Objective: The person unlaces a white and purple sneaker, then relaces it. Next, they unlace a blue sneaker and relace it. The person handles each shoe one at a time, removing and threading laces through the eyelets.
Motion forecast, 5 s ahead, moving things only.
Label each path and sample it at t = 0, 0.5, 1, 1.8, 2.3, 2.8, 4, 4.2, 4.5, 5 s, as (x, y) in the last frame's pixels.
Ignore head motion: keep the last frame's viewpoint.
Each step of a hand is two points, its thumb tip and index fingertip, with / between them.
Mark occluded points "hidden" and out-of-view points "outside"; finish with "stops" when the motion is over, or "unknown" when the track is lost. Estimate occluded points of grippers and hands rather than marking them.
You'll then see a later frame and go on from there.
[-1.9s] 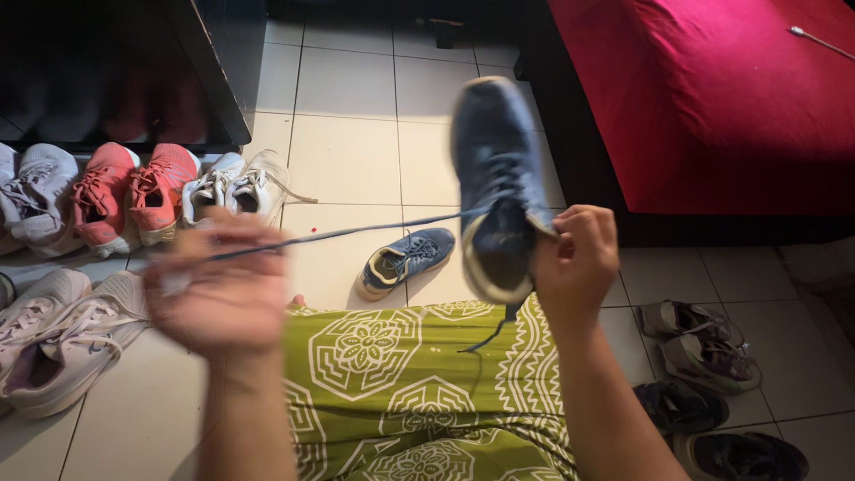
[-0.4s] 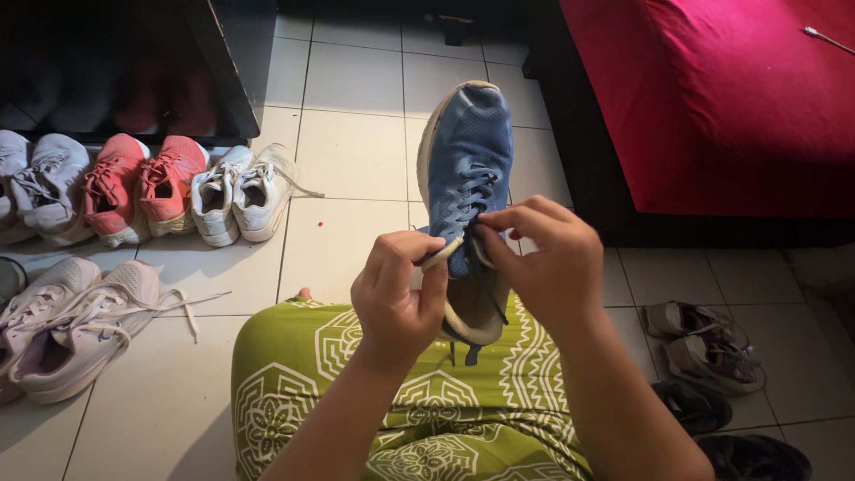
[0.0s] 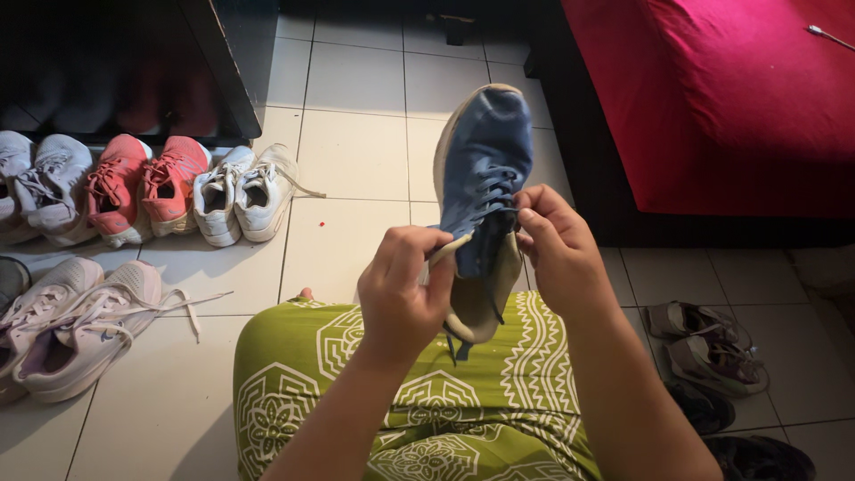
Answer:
blue sneaker: (481, 203) (503, 199) (499, 203) (498, 204) (496, 213) (482, 200) (426, 195) (433, 196) (447, 179) (484, 178)
blue shoelace: (496, 195) (511, 202) (500, 209) (499, 217) (495, 211) (535, 197) (428, 178) (466, 233) (451, 166) (481, 175)
left hand: (449, 247)/(439, 238) (443, 234)/(446, 212) (450, 246)/(449, 221) (451, 250)/(450, 229) (454, 244)/(453, 230) (421, 219)/(415, 209) (401, 234)/(432, 193) (414, 247)/(443, 202) (433, 246)/(465, 196) (468, 232)/(481, 185)
right hand: (522, 212)/(517, 212) (530, 215)/(524, 216) (502, 233)/(512, 227) (498, 228)/(503, 226) (508, 211)/(509, 215) (693, 174)/(667, 178) (494, 259)/(534, 194) (544, 218)/(581, 189) (506, 236)/(529, 223) (522, 223)/(536, 248)

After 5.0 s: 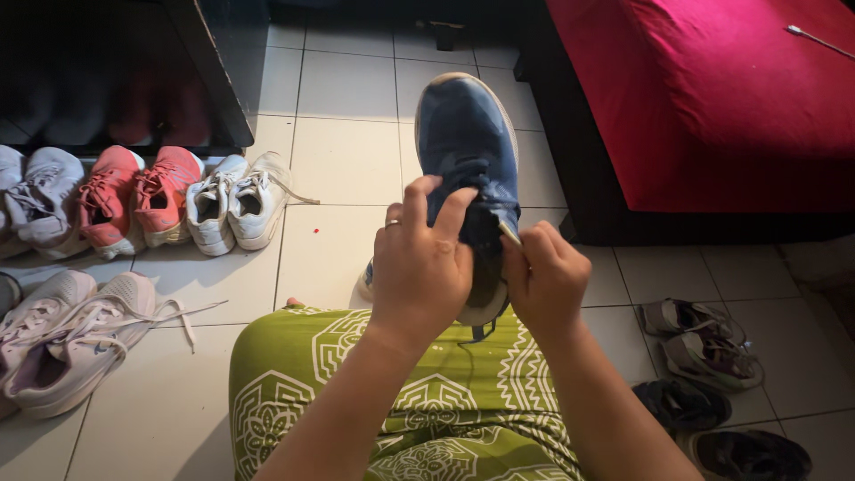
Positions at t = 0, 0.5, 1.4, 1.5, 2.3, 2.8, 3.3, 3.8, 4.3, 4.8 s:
blue sneaker: (470, 187) (447, 220) (452, 222) (456, 225) (486, 220) (494, 227) (471, 222) (445, 217) (458, 228) (478, 227)
blue shoelace: (468, 184) (444, 223) (443, 222) (446, 221) (454, 232) (431, 246) (470, 212) (453, 213) (473, 228) (491, 234)
left hand: (457, 241)/(467, 195) (400, 198)/(406, 213) (410, 231)/(416, 247) (431, 237)/(428, 248) (384, 261)/(394, 270) (219, 253)/(239, 283) (441, 272)/(427, 222) (408, 269)/(404, 218) (413, 278)/(411, 230) (450, 272)/(426, 208)
right hand: (510, 231)/(525, 254) (502, 234)/(503, 245) (508, 233)/(515, 250) (509, 233)/(519, 249) (532, 234)/(540, 253) (553, 241)/(552, 259) (498, 280)/(517, 269) (494, 265)/(501, 262) (485, 244)/(491, 250) (519, 254)/(525, 250)

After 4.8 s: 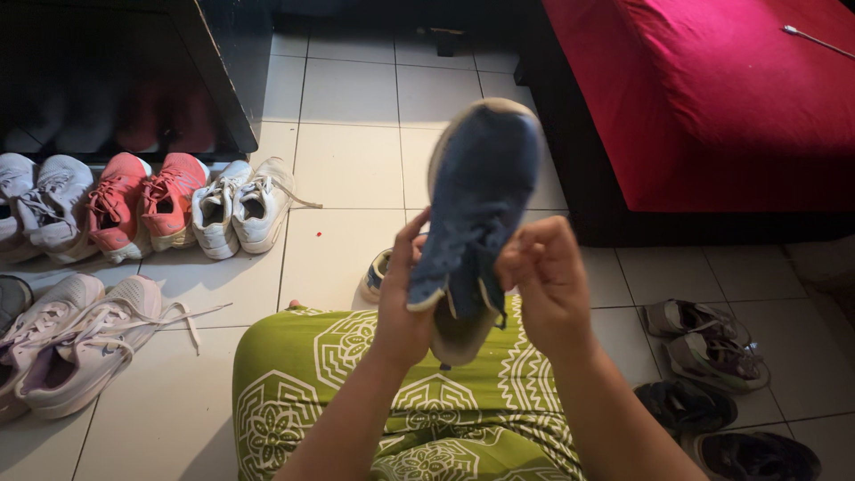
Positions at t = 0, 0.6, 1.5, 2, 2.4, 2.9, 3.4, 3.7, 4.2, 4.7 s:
blue sneaker: (476, 224) (460, 226) (404, 214) (376, 215) (458, 230) (462, 241) (461, 233) (457, 244) (447, 231) (394, 219)
blue shoelace: (488, 230) (486, 228) (484, 223) (468, 216) (467, 222) (466, 251) (488, 246) (476, 253) (524, 231) (523, 226)
left hand: (449, 268)/(425, 206) (461, 271)/(412, 219) (390, 245)/(354, 214) (368, 245)/(345, 221) (438, 274)/(418, 234) (423, 259)/(388, 222) (412, 249)/(388, 241) (397, 252)/(377, 243) (391, 247)/(366, 236) (354, 243)/(333, 233)
right hand: (515, 249)/(521, 245) (502, 233)/(500, 243) (693, 238)/(595, 181) (628, 201)/(632, 198) (465, 240)/(468, 236) (479, 268)/(483, 261) (534, 231)/(530, 251) (526, 244)/(516, 250) (678, 220)/(657, 243) (764, 256)/(748, 268)

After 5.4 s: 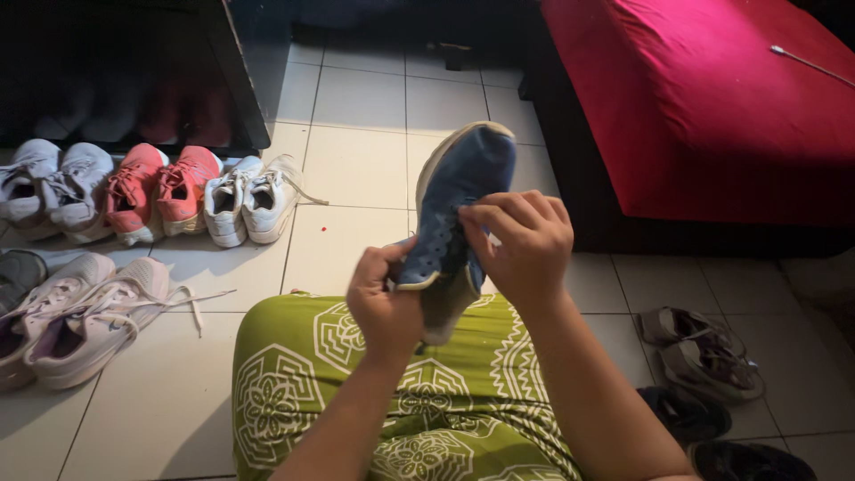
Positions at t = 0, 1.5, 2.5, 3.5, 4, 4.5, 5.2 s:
blue sneaker: (454, 227) (451, 237) (457, 254) (413, 251) (435, 254) (440, 261) (466, 281)
blue shoelace: (462, 216) (474, 242) (530, 274) (507, 293) (516, 295) (464, 285) (506, 311)
left hand: (417, 261)/(412, 242) (411, 267)/(409, 244) (414, 282)/(410, 258) (378, 278)/(370, 263) (384, 292)/(379, 274) (395, 296)/(389, 278) (416, 310)/(411, 294)
right hand: (467, 216)/(471, 212) (504, 271)/(499, 273) (689, 312)/(671, 333) (650, 345)/(619, 338) (676, 359)/(655, 382) (527, 319)/(547, 297) (545, 299)/(548, 306)

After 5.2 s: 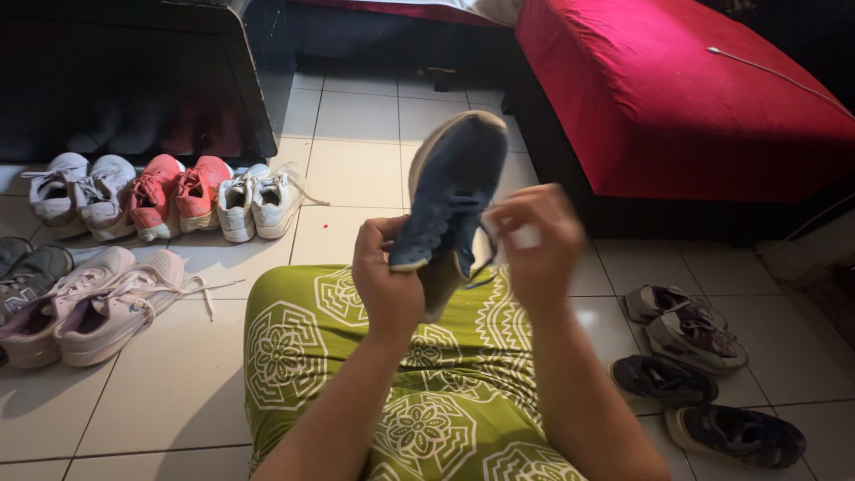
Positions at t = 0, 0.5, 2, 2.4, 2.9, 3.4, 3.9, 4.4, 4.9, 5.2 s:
blue sneaker: (448, 211) (431, 210) (430, 215) (407, 217) (451, 210) (457, 220) (346, 210) (301, 200) (316, 191) (365, 208)
blue shoelace: (478, 220) (442, 203) (523, 171) (578, 165) (471, 201) (469, 220) (549, 183) (578, 219) (575, 290) (522, 273)
left hand: (407, 238)/(402, 223) (399, 234)/(392, 218) (404, 237)/(395, 221) (380, 229)/(374, 220) (414, 227)/(416, 233) (399, 222)/(413, 228) (295, 214)/(316, 231) (243, 220)/(264, 230) (262, 207)/(280, 215) (315, 217)/(328, 224)
right hand: (508, 208)/(511, 211) (531, 227)/(545, 215) (680, 71)/(673, 115) (733, 82)/(758, 114) (472, 218)/(483, 191) (483, 219)/(487, 217) (733, 152)/(731, 185) (845, 234)/(830, 256) (583, 265)/(566, 267) (507, 254)/(498, 241)

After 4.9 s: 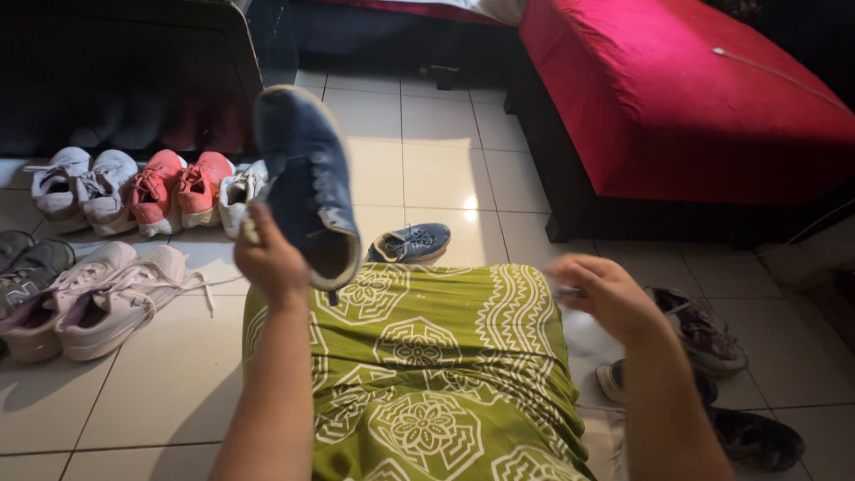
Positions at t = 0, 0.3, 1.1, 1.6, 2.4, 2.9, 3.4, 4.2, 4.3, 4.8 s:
blue sneaker: (309, 190) (357, 207) (388, 215) (389, 213) (402, 212) (400, 216) (401, 221) (405, 193) (412, 191) (481, 172)
blue shoelace: (568, 291) (513, 275) (501, 302) (488, 303) (520, 310) (503, 335) (543, 292) (493, 201) (493, 201) hidden
left hand: (254, 206)/(272, 214) (307, 217)/(321, 224) (340, 218)/(348, 222) (340, 217)/(349, 221) (349, 215)/(361, 224) (351, 219)/(360, 222) (353, 224)/(361, 232) (363, 192)/(365, 198) (374, 185)/(378, 195) (421, 190)/(420, 187)
right hand: (576, 266)/(560, 267) (499, 255)/(490, 242) (543, 300)/(527, 284) (516, 344)/(512, 328) (552, 291)/(550, 257) (514, 353)/(510, 303) (538, 296)/(535, 285) (494, 210)/(495, 199) (468, 218)/(469, 204) (487, 201)/(501, 175)

